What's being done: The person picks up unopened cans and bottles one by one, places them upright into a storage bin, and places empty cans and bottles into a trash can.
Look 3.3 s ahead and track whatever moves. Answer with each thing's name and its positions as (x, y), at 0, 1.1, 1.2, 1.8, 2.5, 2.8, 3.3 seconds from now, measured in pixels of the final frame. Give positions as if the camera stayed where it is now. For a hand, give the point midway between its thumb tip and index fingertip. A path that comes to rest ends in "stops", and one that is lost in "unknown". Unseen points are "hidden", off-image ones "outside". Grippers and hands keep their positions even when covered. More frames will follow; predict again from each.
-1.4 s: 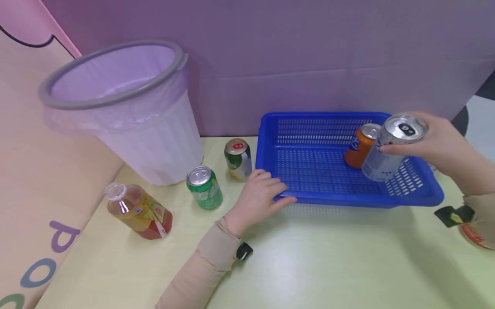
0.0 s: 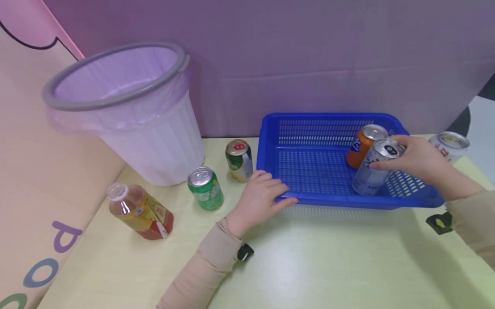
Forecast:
right hand: (378, 156) (382, 155) (382, 155) (383, 152) (399, 153) (401, 160) (406, 166)

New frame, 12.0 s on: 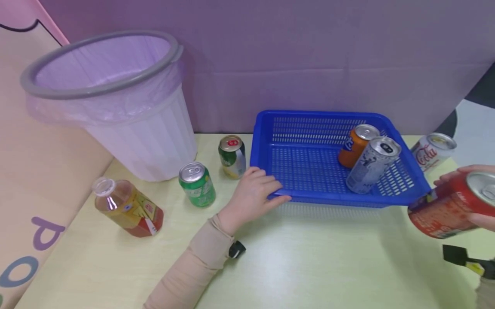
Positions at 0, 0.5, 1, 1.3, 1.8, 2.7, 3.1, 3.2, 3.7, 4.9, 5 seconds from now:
red soda can: (449, 207) (439, 204) (427, 206) (416, 209) (398, 211) (366, 218) (361, 220) (360, 220) (359, 218) (359, 171) (357, 167)

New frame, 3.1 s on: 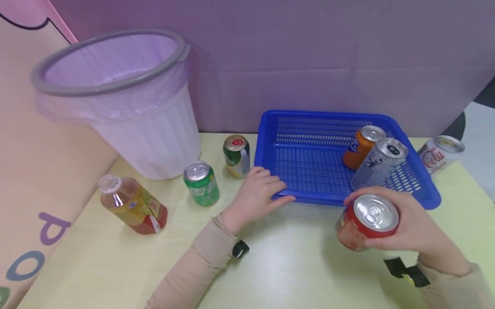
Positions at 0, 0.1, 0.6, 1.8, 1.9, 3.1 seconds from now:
red soda can: (366, 222) (365, 222) (364, 220) (365, 173) (363, 168) hidden
right hand: (357, 220) (356, 221) (356, 219) (355, 169) (354, 163) unknown

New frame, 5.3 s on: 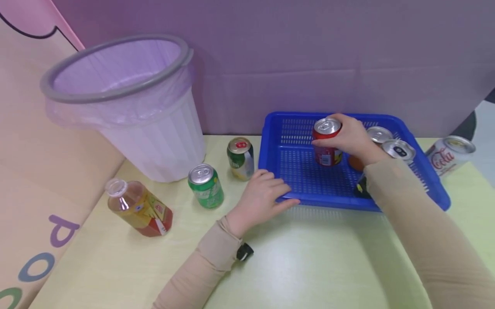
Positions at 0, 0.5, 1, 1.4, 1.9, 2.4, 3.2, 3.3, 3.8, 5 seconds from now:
right hand: (320, 132) (323, 134) (323, 138) (323, 137) (326, 135) (329, 135) stops

